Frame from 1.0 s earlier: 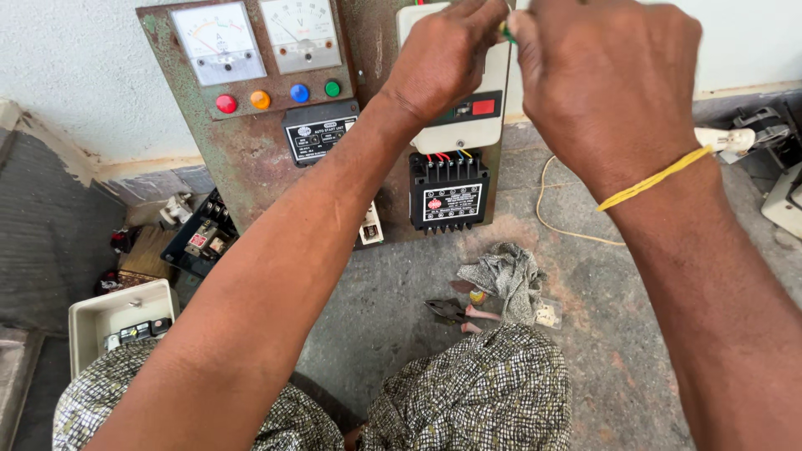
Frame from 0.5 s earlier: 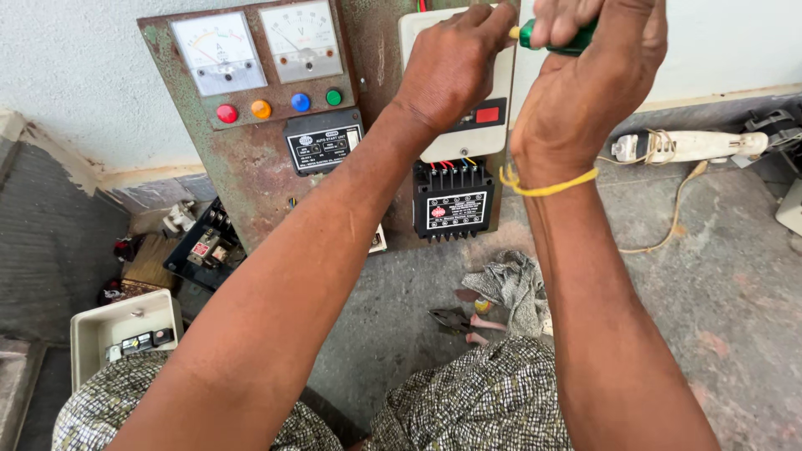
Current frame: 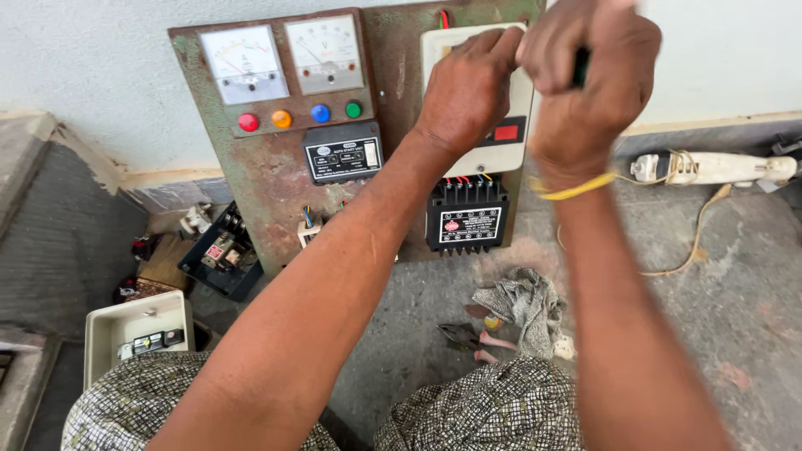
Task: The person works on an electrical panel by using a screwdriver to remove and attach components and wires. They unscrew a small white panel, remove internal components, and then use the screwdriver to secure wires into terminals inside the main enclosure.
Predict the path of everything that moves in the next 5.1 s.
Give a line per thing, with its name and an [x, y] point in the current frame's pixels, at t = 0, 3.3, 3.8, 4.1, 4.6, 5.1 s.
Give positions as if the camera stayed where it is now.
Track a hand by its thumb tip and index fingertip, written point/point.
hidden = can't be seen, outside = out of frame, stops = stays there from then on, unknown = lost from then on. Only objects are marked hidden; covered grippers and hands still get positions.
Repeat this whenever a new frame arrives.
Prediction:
green-handled screwdriver with yellow shaft: [576, 65] hidden hidden hidden [550, 46] [541, 44]

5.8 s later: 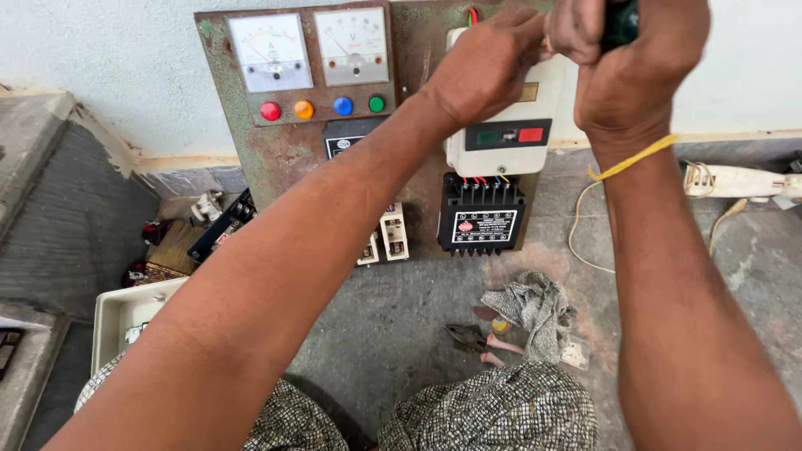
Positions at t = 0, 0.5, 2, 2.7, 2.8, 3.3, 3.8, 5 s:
green-handled screwdriver with yellow shaft: [604, 30] [590, 23] [626, 55] [574, 70] [583, 41] [573, 52] [612, 44] [557, 81]
left hand: [538, 57]/[543, 41] [537, 49]/[544, 32] [511, 53]/[515, 26] [514, 48]/[525, 27] [515, 50]/[528, 32] [518, 51]/[534, 22] [536, 63]/[565, 19] [537, 73]/[544, 51]
right hand: outside/[612, 22] outside/[623, 11] outside/[727, 67] [724, 24]/[648, 71] outside/[629, 57] [558, 61]/[597, 54] [572, 76]/[583, 60] [554, 113]/[569, 54]

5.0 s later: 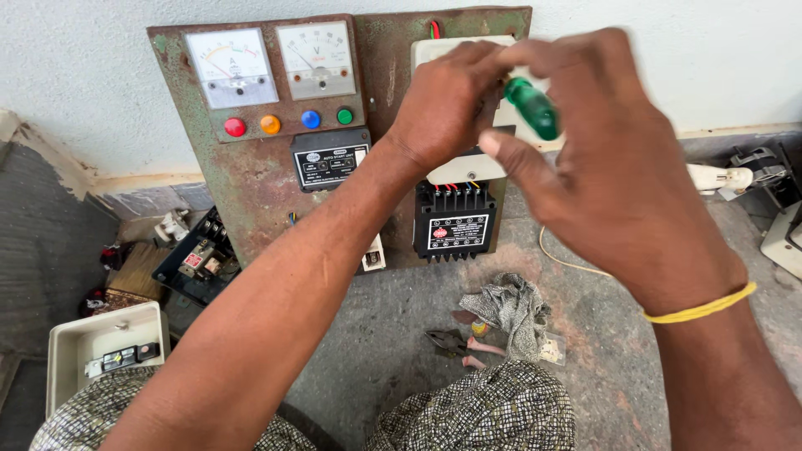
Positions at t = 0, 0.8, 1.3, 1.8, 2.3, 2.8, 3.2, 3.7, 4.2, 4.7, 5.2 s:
green-handled screwdriver with yellow shaft: [519, 94] [389, 297] stops
white starter cover with red and green buttons: [474, 150] [474, 150] [474, 150] [465, 115] [560, 228] [554, 289] [540, 285] stops
left hand: [500, 87]/[505, 66] [371, 309]/[367, 303] [391, 223]/[395, 209] [380, 114]/[394, 32] [372, 121]/[381, 57] [411, 106]/[388, 55] [410, 98]/[380, 61] [427, 91]/[385, 46] [429, 73]/[383, 45] [433, 72]/[377, 42] [420, 76]/[464, 59]
right hand: [519, 127]/[530, 72] [487, 88]/[497, 81] [469, 182]/[483, 185] [419, 98]/[513, 23] [517, 216]/[574, 163] [522, 276]/[546, 233] [494, 202]/[507, 189] [438, 241]/[437, 238] stops

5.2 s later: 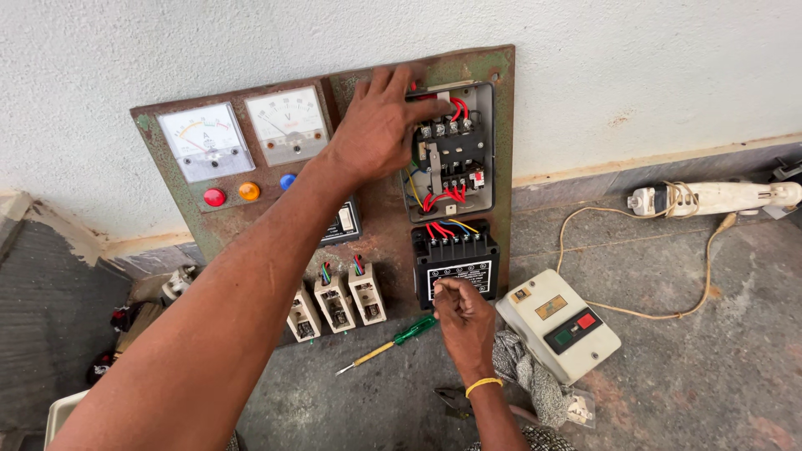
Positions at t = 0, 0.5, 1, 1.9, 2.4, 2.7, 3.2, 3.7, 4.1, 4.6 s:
left hand: [402, 126]/[445, 105] [401, 129]/[458, 104] [406, 130]/[445, 98] [397, 133]/[441, 100] [408, 137]/[434, 99] [403, 141]/[433, 97] [408, 133]/[433, 104] [400, 129]/[432, 90] [403, 141]/[453, 105] [414, 142]/[471, 96]
right hand: [435, 289]/[434, 285] [434, 290]/[434, 285] [435, 292]/[435, 288] [432, 294]/[432, 290] [428, 298]/[427, 293] stops

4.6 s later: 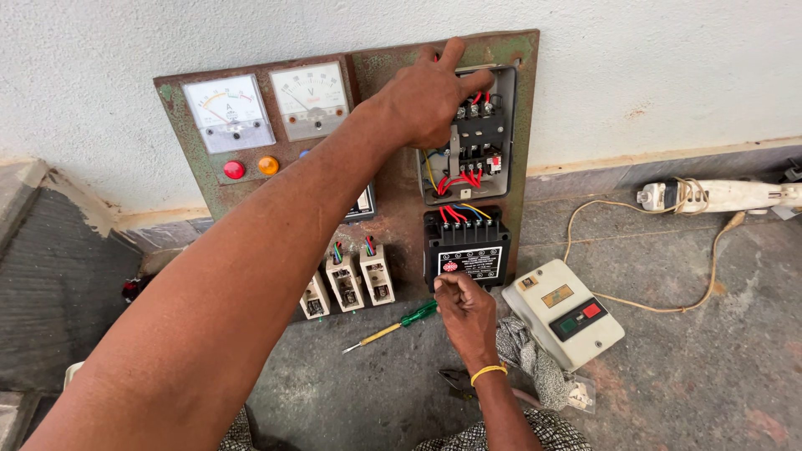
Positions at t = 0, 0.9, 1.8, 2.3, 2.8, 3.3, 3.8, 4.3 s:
green-handled screwdriver with yellow shaft: [396, 326] [396, 326] [396, 326] [396, 326] [393, 339] [404, 302] [421, 274] [437, 277]
left hand: [431, 123]/[490, 77] [433, 117]/[491, 82] [425, 120]/[456, 82] [421, 122]/[444, 62] [421, 131]/[444, 99] [435, 154]/[446, 97] [447, 167]/[444, 90] [464, 112]/[437, 105]
right hand: [435, 285]/[435, 282] [435, 285]/[434, 282] [432, 287]/[430, 286] [407, 317]/[410, 304] [399, 346]/[391, 334] [402, 303]/[400, 307] [424, 281]/[414, 279] [440, 278]/[423, 281]

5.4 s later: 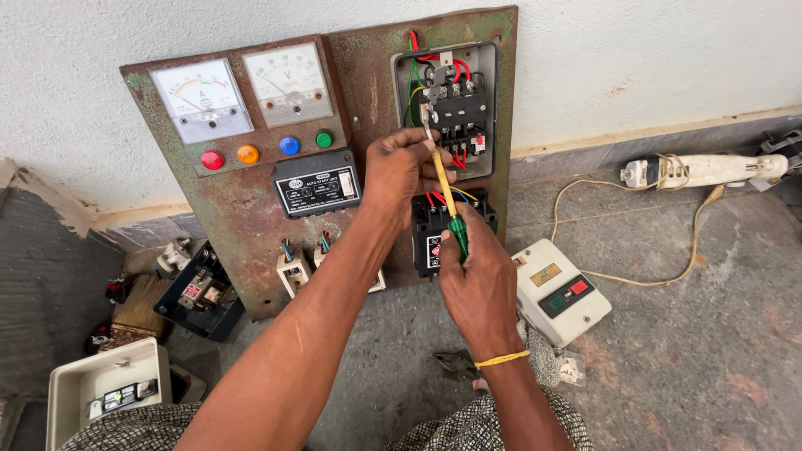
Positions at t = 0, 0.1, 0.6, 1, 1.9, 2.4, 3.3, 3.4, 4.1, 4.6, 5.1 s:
green-handled screwdriver with yellow shaft: [449, 200] [449, 203] [458, 196] [460, 195] [466, 176] [457, 139] [450, 147] [446, 144] [482, 139] [455, 151] [455, 167]
left hand: [430, 143]/[437, 136] [429, 144]/[435, 138] [432, 137]/[440, 135] [429, 136]/[438, 133] [427, 130]/[436, 131] [421, 129]/[425, 106] [421, 145]/[422, 117] [431, 154]/[446, 113] [446, 143]/[443, 132] [443, 149]/[447, 127] [448, 160]/[453, 135]
right hand: [449, 233]/[462, 203] [451, 233]/[463, 208] [460, 229]/[478, 210] [463, 226]/[480, 205] [472, 195]/[480, 169] [498, 85]/[480, 127] [465, 149]/[495, 163] [450, 168]/[473, 157] [454, 157]/[486, 125] [457, 177]/[476, 144] [442, 198]/[470, 160]

